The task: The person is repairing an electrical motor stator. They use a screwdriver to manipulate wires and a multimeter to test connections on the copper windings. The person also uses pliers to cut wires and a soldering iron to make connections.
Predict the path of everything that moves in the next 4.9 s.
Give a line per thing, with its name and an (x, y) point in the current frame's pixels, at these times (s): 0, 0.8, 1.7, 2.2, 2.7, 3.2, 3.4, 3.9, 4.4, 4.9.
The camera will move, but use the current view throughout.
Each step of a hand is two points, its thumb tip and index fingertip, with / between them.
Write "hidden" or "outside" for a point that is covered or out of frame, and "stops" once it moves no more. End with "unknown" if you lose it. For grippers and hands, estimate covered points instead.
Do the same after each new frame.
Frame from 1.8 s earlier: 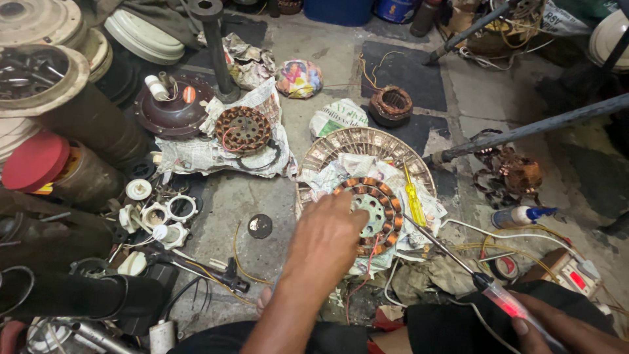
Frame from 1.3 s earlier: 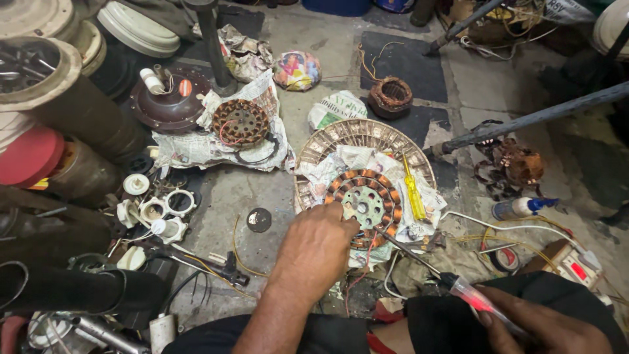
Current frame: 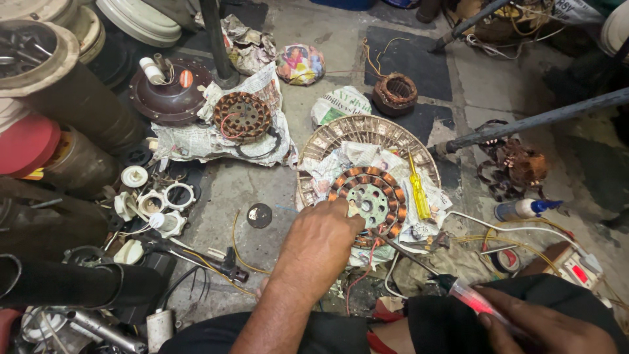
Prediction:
soldering iron with red light: (458, 289) (466, 286) (450, 296) (455, 289) (468, 285) (473, 286) (483, 286) (521, 284) (609, 266) (580, 233)
left hand: (346, 234)/(353, 232) (345, 234)/(351, 231) (345, 235)/(351, 232) (342, 235)/(349, 232) (344, 235)/(349, 232) (344, 230)/(349, 229) (338, 227)/(339, 226) (311, 214)/(305, 185) (166, 262)/(160, 239) unknown
right hand: (486, 317)/(489, 290) (499, 313)/(498, 286) (481, 314)/(486, 293) (483, 311)/(485, 288) (499, 312)/(496, 288) (504, 309)/(504, 287) (512, 312)/(518, 290) (541, 317)/(546, 293) (579, 271)/(575, 248) (561, 239)/(557, 216)

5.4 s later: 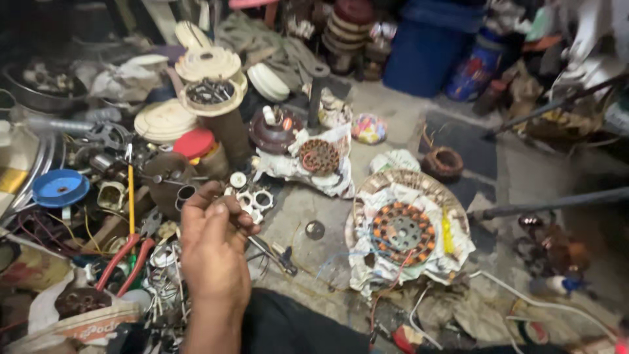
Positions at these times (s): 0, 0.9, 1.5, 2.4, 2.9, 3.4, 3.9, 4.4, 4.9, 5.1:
soldering iron with red light: (622, 346) (516, 296) (513, 297) (463, 234) (462, 230) (460, 225) stops
yellow screwdriver: (447, 232) (447, 232) (447, 232) (447, 232) (447, 232) (452, 250) (437, 261) (417, 258) stops
left hand: (222, 209)/(218, 193) (396, 290)/(387, 283) (388, 284)/(384, 265) (306, 226)/(303, 221) (319, 226)/(322, 223) (353, 225)/(349, 216) (396, 252)/(371, 208) stops
right hand: (573, 337)/(572, 313) (524, 319)/(530, 308) (524, 326)/(526, 317) (473, 244)/(474, 244) (446, 215)/(450, 216) (451, 231)/(451, 230) (437, 266)/(440, 262) (421, 261)/(419, 251) stops

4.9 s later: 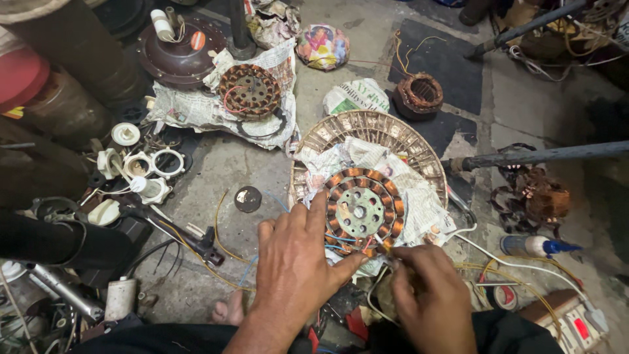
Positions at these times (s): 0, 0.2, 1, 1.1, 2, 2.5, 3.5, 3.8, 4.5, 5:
soldering iron with red light: (455, 198) (455, 198) (455, 198) (455, 198) (455, 198) (455, 198) (465, 191) (514, 226) (469, 340) (466, 328)
yellow screwdriver: (390, 260) (391, 261) (387, 254) (384, 252) (389, 269) (444, 270) hidden hidden (421, 298) (421, 298)
left hand: (363, 261)/(318, 189) (364, 262)/(318, 188) (362, 262)/(319, 188) (362, 262)/(319, 188) (361, 262)/(318, 188) (342, 235)/(298, 186) (311, 211)/(307, 196) (362, 243)/(360, 235) (375, 267)/(375, 260) (364, 251)/(377, 236)
right hand: (400, 269)/(400, 256) (400, 271)/(398, 256) (394, 276)/(390, 254) (394, 277)/(389, 253) (390, 278)/(391, 272) (441, 282)/(445, 270) (469, 205)/(477, 199) (478, 246)/(483, 235) (466, 350)/(465, 323) (474, 350)/(484, 332)

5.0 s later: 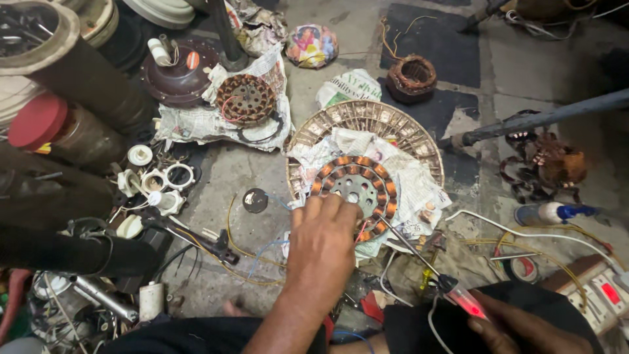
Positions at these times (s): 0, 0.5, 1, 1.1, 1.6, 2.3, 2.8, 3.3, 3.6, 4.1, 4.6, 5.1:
soldering iron with red light: (456, 292) (452, 289) (461, 283) (461, 282) (462, 280) (466, 277) (464, 277) (466, 277) (465, 275) (468, 275) (535, 246) (541, 259)
left hand: (346, 230)/(356, 214) (343, 231)/(353, 213) (345, 229)/(354, 214) (346, 229)/(353, 214) (345, 229)/(352, 217) (347, 229)/(352, 218) (345, 232)/(353, 220) (345, 231)/(352, 220) (347, 230)/(352, 219) (346, 230)/(351, 219) (324, 214)/(327, 205) (361, 275)/(346, 271)
right hand: (474, 315)/(484, 297) (478, 314)/(482, 288) (487, 315)/(484, 282) (491, 312)/(490, 282) (493, 305)/(492, 280) (496, 302)/(499, 277) (497, 308)/(495, 276) (508, 315)/(499, 278) (503, 310)/(498, 278) (501, 305)/(501, 276) (544, 284)/(556, 258) (530, 284)/(549, 260)

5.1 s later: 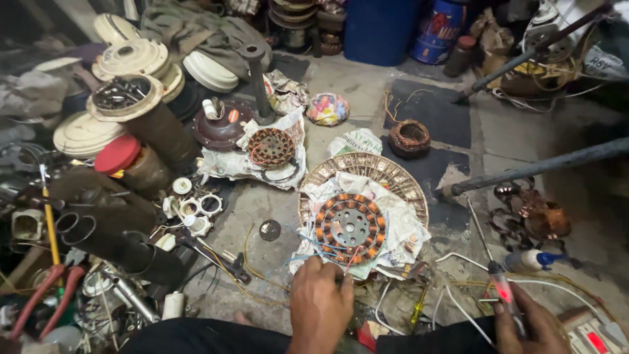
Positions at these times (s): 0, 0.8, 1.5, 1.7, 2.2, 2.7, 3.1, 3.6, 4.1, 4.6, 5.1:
soldering iron with red light: (499, 278) (471, 233) (447, 229) stops
red-handled wire stripper: (362, 334) (362, 334) (362, 334) (362, 334) (342, 330) (384, 337) (402, 332) (440, 295) (349, 230) (337, 219) (340, 222)
long blue wire: (291, 261) (291, 261) (291, 261) (291, 261) (291, 261) (291, 261) (291, 261) (298, 235) (311, 208) (321, 211) (324, 212)
left hand: (349, 279)/(337, 276) (226, 258)/(238, 239) (240, 231)/(244, 229) (247, 235)/(251, 228) (248, 258)/(250, 259) (307, 260)/(300, 259) (363, 331)/(353, 300) (279, 241)/(273, 246) (299, 205)/(297, 193) (311, 204)/(317, 198) (315, 208)/(320, 202)
right hand: (499, 306)/(514, 285) (480, 247)/(484, 235) (456, 240)/(464, 233) (466, 237)/(474, 238) (366, 341)/(361, 326) (388, 313)/(393, 333) outside/(400, 337) (417, 328)/(417, 273) (364, 251)/(364, 187) (348, 241)/(345, 175) (348, 245)/(351, 189)

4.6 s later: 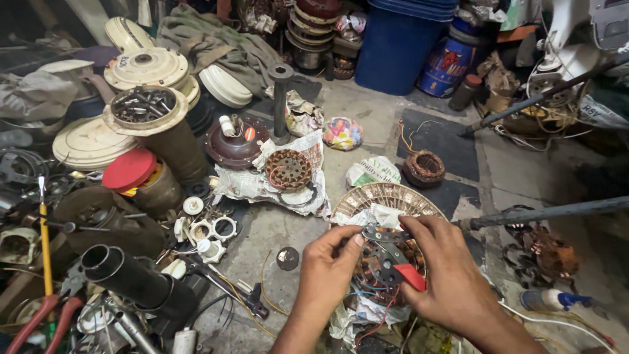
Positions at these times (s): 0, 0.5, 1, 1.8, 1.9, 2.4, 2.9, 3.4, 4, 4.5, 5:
red-handled wire stripper: (395, 260) (395, 263) (398, 265) (404, 272) (404, 274) (564, 236) (474, 311) (458, 328) (456, 328) outside outside
long blue wire: (359, 244) (361, 246) (367, 243) (376, 242) (375, 243) (362, 244) (345, 236) (334, 254) stops
left hand: (361, 240)/(364, 233) (363, 244)/(367, 237) (365, 245)/(369, 240) (375, 249)/(378, 245) (376, 251)/(380, 247) (360, 243)/(365, 242) (342, 233)/(340, 219) (281, 253)/(277, 232) (365, 345)/(370, 340) (335, 335)/(334, 329) (306, 330)/(304, 309)
right hand: (406, 285)/(405, 213) (404, 288)/(408, 227) (407, 292)/(408, 236) (415, 296)/(419, 247) (414, 299)/(417, 250) (561, 255)/(537, 233) (466, 327)/(486, 297) (448, 334)/(475, 312) (437, 338)/(467, 318) (405, 320)/(403, 283) (362, 293)/(365, 283)

